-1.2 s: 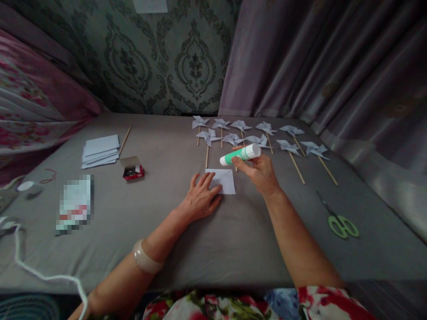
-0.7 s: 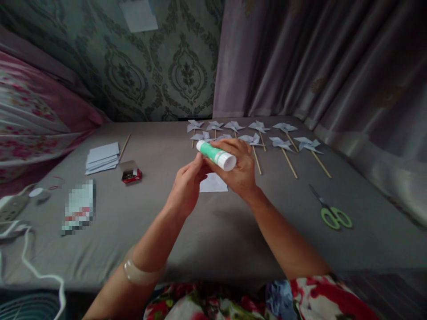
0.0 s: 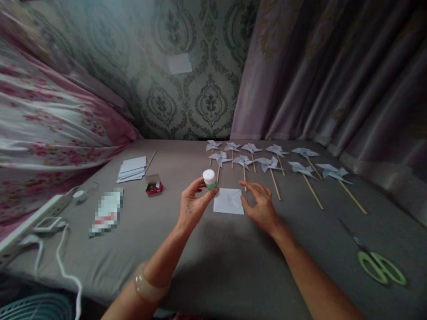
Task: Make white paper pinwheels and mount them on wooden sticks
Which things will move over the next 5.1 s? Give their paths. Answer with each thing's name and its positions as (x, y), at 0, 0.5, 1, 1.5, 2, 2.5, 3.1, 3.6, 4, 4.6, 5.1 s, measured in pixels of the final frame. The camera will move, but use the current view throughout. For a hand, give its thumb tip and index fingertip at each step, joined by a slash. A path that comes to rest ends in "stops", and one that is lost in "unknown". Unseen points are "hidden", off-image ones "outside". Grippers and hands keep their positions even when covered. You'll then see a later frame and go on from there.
green and white glue stick: (210, 181) (188, 182) (174, 179) stops
white paper square with diagonal cuts: (228, 201) (225, 201) (224, 201) (225, 200) (227, 201) (227, 201) (226, 199) (225, 192) (220, 193) stops
left hand: (218, 190)/(212, 181) (193, 186)/(189, 179) (179, 183)/(179, 179) (176, 181)/(173, 177) (177, 182)/(172, 178) (218, 211)/(218, 207) (220, 214)/(225, 215) (213, 196)/(219, 202) (211, 196)/(216, 196) (214, 199)/(212, 199) (212, 200)/(209, 196)
right hand: (244, 197)/(239, 183) (228, 213)/(230, 213) (229, 211)/(228, 214) (230, 212)/(228, 216) (234, 214)/(232, 217) (234, 212)/(233, 215) (234, 213)/(232, 214) (237, 211)/(228, 205) (231, 217)/(223, 211) (233, 216)/(224, 208) (234, 212)/(225, 204)

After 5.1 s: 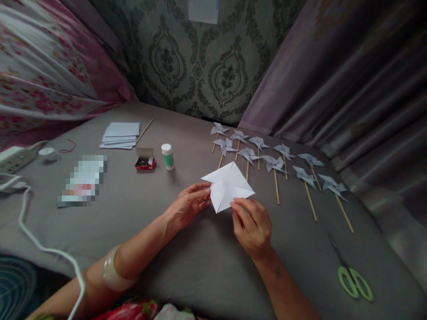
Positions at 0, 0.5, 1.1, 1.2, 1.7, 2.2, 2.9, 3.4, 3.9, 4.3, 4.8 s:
white paper square with diagonal cuts: (228, 187) (220, 194) (221, 192) (220, 192) (221, 191) stops
left hand: (212, 192)/(209, 187) (208, 196)/(211, 196) (209, 205)/(216, 206) (210, 206)/(216, 208) (217, 201)/(214, 205) (216, 204)/(220, 201) (216, 205)/(220, 203) stops
right hand: (236, 211)/(230, 202) (225, 208)/(221, 210) (222, 205)/(222, 207) (224, 203)/(222, 205) (224, 198)/(224, 200) (224, 198)/(225, 201) (223, 198)/(224, 201) (223, 198)/(224, 200) (230, 196)/(225, 194) (225, 201)/(216, 197) (223, 202)/(216, 197)

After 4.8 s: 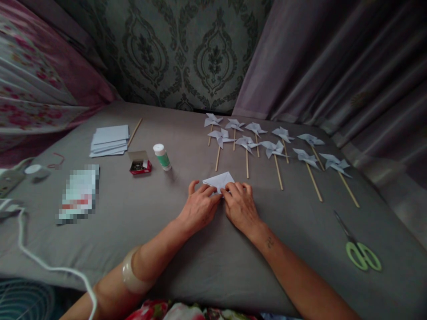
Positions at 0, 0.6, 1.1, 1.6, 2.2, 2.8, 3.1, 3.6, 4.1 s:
left hand: (218, 201)/(222, 200) (217, 199)/(221, 201) (214, 196)/(215, 199) (216, 198)/(214, 202) (219, 202)/(216, 201) (214, 197)/(216, 196) (203, 193)/(215, 188) (222, 204)/(228, 202) (223, 204)/(227, 204)
right hand: (225, 197)/(218, 192) (232, 192)/(222, 189) (226, 193)/(220, 189) (232, 190)/(223, 186) (227, 195)/(220, 194) (245, 188)/(239, 185) (240, 191)/(233, 189) (234, 195)/(225, 183) (233, 196)/(230, 190)

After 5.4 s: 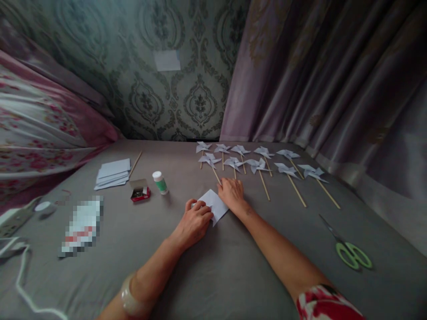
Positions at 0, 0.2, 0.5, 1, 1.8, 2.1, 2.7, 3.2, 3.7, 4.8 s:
white paper square with diagonal cuts: (213, 206) (213, 207) (215, 210) (220, 215) (225, 217) (224, 218) stops
left hand: (210, 217)/(213, 221) (210, 217)/(212, 221) (212, 221)/(214, 225) (218, 227)/(222, 231) (224, 230)/(225, 232) (219, 230)/(222, 231) (221, 233)/(221, 233) (221, 231)/(219, 233) (219, 228)/(220, 229) (220, 229)/(225, 228)
right hand: (220, 185)/(220, 184) (219, 183)/(219, 184) (219, 183)/(218, 183) (211, 180)/(212, 181) (232, 236)/(229, 226) (228, 239)/(227, 234) (225, 238)/(225, 237) (226, 234)/(226, 234) (229, 227)/(228, 232) (228, 220)/(230, 226)

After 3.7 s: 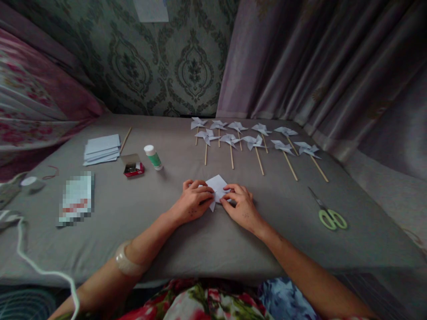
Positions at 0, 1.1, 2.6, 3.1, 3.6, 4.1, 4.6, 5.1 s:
left hand: (213, 200)/(214, 201) (214, 200)/(218, 199) (212, 201)/(219, 200) (212, 201)/(219, 200) (212, 201)/(219, 201) (207, 185)/(206, 184) (206, 184)/(207, 182) (211, 175)/(212, 174)
right hand: (222, 199)/(221, 203) (222, 193)/(223, 198) (226, 193)/(219, 192) (224, 196)/(217, 195) (223, 197)/(216, 196) (222, 197)/(215, 196) (222, 198)/(215, 196) (224, 192)/(217, 188)

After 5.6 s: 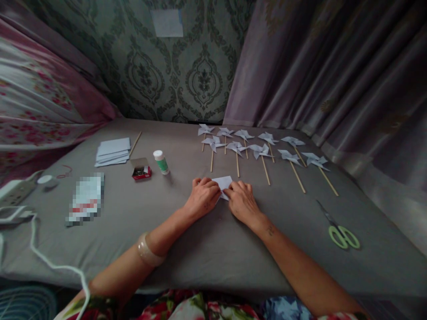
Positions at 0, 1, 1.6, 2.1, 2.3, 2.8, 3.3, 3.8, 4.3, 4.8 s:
left hand: (221, 192)/(220, 195) (224, 203)/(226, 203) (223, 202)/(225, 203) (229, 202)/(232, 200) (228, 202)/(229, 201) (215, 199)/(219, 200) (212, 196)/(214, 199) (213, 198)/(216, 201) (214, 194)/(218, 196) (218, 199)/(221, 199)
right hand: (229, 194)/(223, 196) (237, 188)/(226, 188) (234, 188)/(224, 189) (245, 182)/(236, 178) (244, 182)/(237, 178) (235, 193)/(226, 186) (225, 199)/(223, 199) (225, 203)/(226, 206) (226, 200)/(226, 200) (226, 196)/(225, 199)

